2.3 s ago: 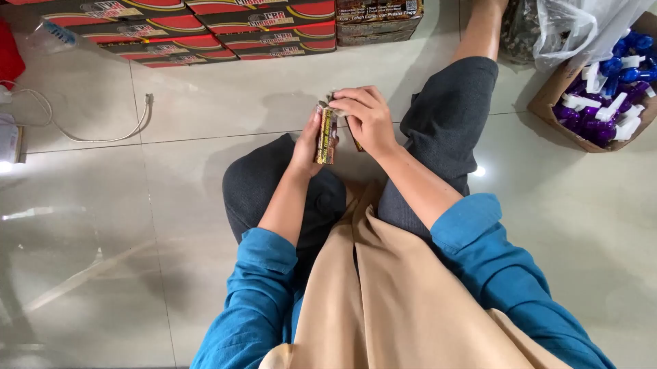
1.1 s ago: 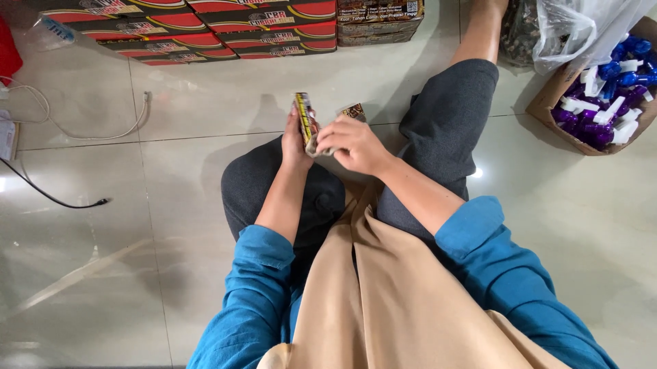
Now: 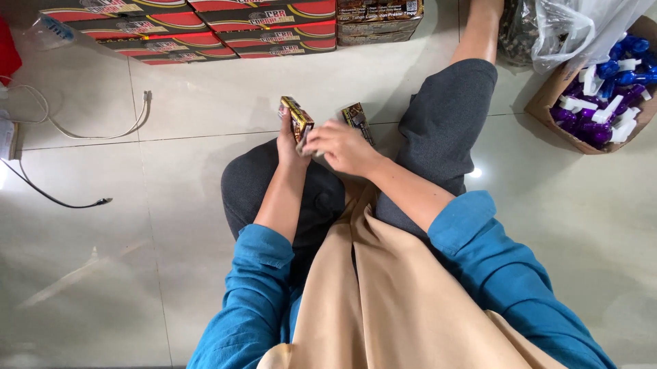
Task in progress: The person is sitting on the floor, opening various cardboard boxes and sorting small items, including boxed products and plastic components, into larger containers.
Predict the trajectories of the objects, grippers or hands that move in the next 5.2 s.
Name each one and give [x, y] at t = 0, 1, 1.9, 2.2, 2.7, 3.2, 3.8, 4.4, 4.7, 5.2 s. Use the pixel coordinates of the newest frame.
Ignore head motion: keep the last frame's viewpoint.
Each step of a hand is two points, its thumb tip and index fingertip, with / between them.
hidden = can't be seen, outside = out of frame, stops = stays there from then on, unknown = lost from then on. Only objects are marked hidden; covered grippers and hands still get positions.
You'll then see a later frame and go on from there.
small brown and yellow printed box: [298, 119] [312, 116] [327, 131] [327, 129] [326, 128] [324, 127] [323, 126] [327, 130] [311, 120] [316, 116]
beige cloth rag: [310, 147] [311, 148] [346, 104] [348, 106] [325, 114] [317, 111] [328, 106] [347, 97] [365, 146] [362, 158]
left hand: [285, 112]/[302, 115] [303, 105]/[304, 85] [323, 115]/[331, 107] [325, 119]/[326, 96] [315, 111]/[324, 93] [313, 113]/[322, 94] [316, 110]/[323, 95] [316, 112]/[337, 112] [293, 109]/[299, 88] [300, 111]/[284, 101]
right hand: [324, 147]/[307, 149] [323, 144]/[309, 152] [358, 100]/[339, 95] [360, 103]/[340, 100] [339, 121]/[325, 123] [336, 121]/[322, 125] [348, 108]/[331, 111] [358, 97]/[345, 93] [349, 116]/[336, 117] [332, 135]/[333, 124]

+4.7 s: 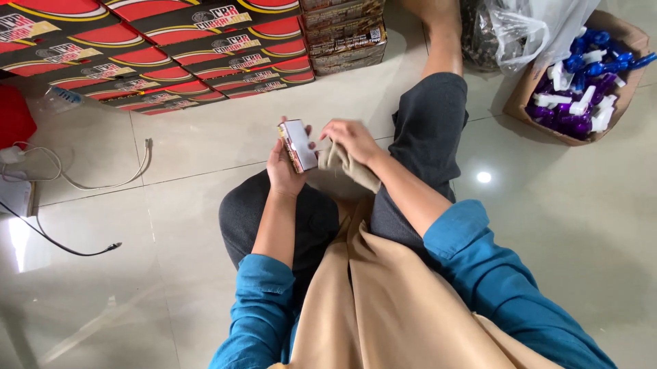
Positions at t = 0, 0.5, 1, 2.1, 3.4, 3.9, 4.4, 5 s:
small brown and yellow printed box: [298, 146] [300, 142] outside outside hidden hidden hidden hidden
small brown and yellow printed box: [340, 148] [340, 148] [340, 148] [340, 148] [308, 136] [302, 143] [310, 151] [304, 149]
beige cloth rag: [347, 164] [348, 175] [391, 49] [372, 21] [349, 170] [346, 153] [334, 164] [311, 155]
left hand: [279, 138]/[283, 119] [286, 140]/[270, 132] [320, 141]/[319, 134] [338, 151]/[323, 129] [294, 142]/[288, 120] [294, 132]/[296, 124] [300, 135]/[309, 130] [288, 131]/[306, 127]
right hand: [328, 138]/[316, 141] [317, 157]/[317, 147] outside outside [321, 145]/[316, 140] [321, 122]/[332, 124] [318, 150]/[311, 147] [308, 154]/[300, 159]

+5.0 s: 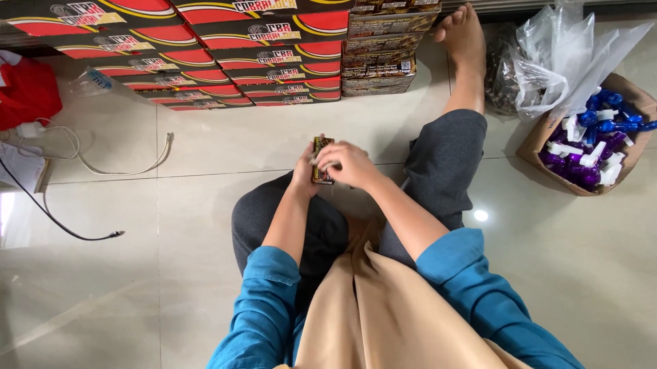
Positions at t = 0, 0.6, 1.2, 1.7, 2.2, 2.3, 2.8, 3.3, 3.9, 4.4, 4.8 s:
beige cloth rag: [331, 167] [319, 175] [324, 176] [331, 164] [332, 146] [323, 171] [357, 152] [338, 133] [323, 140] [325, 141] [346, 155]
left hand: [308, 141]/[326, 139] [309, 137]/[324, 127] [305, 138]/[319, 126] [308, 139]/[323, 128] [312, 141]/[329, 139] [301, 138]/[321, 136] [345, 158]/[339, 145] [335, 150]/[328, 132] [335, 150]/[329, 136] [334, 151]/[329, 141] [321, 139]/[304, 135]
right hand: [327, 165]/[319, 169] [326, 176]/[316, 176] [332, 176]/[319, 181] [333, 165]/[322, 169] [342, 150]/[330, 149] [331, 171]/[322, 175] [356, 131]/[347, 122] [348, 134]/[332, 132] [337, 142]/[320, 143] [336, 143]/[320, 142] [343, 140]/[335, 126]

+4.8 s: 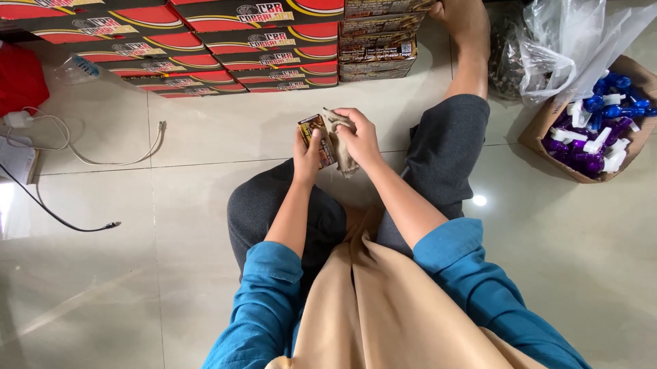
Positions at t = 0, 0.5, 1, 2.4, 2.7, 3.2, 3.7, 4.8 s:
small brown and yellow printed box: [317, 141] [319, 151] [319, 152] [290, 132] [296, 132] [284, 135] [290, 130] [309, 140]
beige cloth rag: [343, 144] [319, 126] [317, 127] [307, 160] [326, 151] [334, 140] [315, 136] [315, 148]
left hand: [317, 127]/[300, 123] [306, 128]/[319, 136] [306, 129]/[321, 136] [277, 128]/[290, 117] [286, 129]/[302, 117] [267, 128]/[287, 119] [282, 127]/[299, 113] [305, 127]/[315, 128]
right hand: [340, 128]/[332, 113] [332, 130]/[318, 126] [331, 131]/[318, 131] [316, 159]/[306, 164] [298, 162]/[296, 168] [305, 154]/[299, 162] [322, 135]/[314, 147] [319, 141]/[311, 150]

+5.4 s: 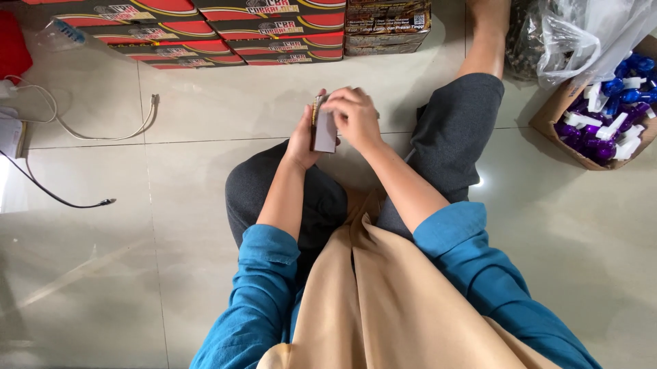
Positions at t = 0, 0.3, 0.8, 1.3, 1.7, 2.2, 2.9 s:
small brown and yellow printed box: [324, 124] [318, 119] [312, 118] [312, 117] [308, 113] [321, 122] outside
beige cloth rag: [326, 99] [352, 118] [331, 136] [321, 142] [359, 164] [358, 174] outside
left hand: [305, 99]/[330, 105] [304, 100]/[323, 95] [298, 106]/[308, 89] [296, 102]/[315, 96] [297, 107]/[294, 84] [297, 105]/[307, 94] [304, 106]/[309, 100]
right hand: [336, 108]/[324, 109] [327, 127]/[313, 132] [327, 139]/[319, 150] [328, 141]/[318, 146] [342, 130]/[329, 137] [323, 147]/[325, 136] outside

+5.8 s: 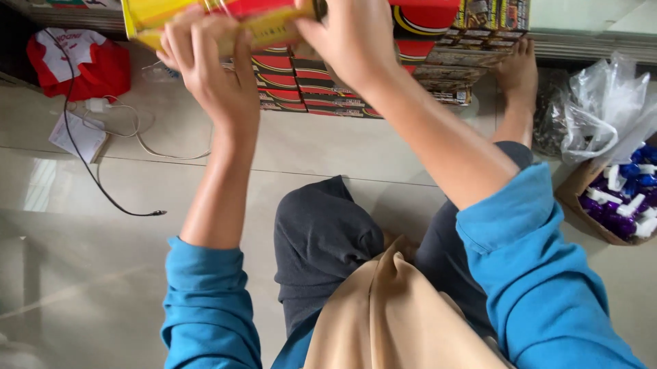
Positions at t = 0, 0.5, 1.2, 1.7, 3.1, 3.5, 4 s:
beige cloth rag: [308, 43] [558, 256] [432, 193] [442, 190] [469, 185] stops
yellow and red cardboard box of bolts: [221, 16] [361, 137] [365, 154] [367, 155] [366, 162] stops
left hand: [239, 26]/[232, 25] [368, 169]/[369, 168] [378, 179]/[377, 180] [374, 181]/[385, 134] [343, 131]/[333, 106] [348, 142]/[338, 121] [339, 159]/[337, 124]
right hand: [302, 20]/[309, 7] [401, 175]/[412, 174] [392, 180]/[397, 175] [399, 184]/[397, 179] [404, 178]/[407, 159] [402, 179]/[403, 154] [405, 177]/[408, 148]

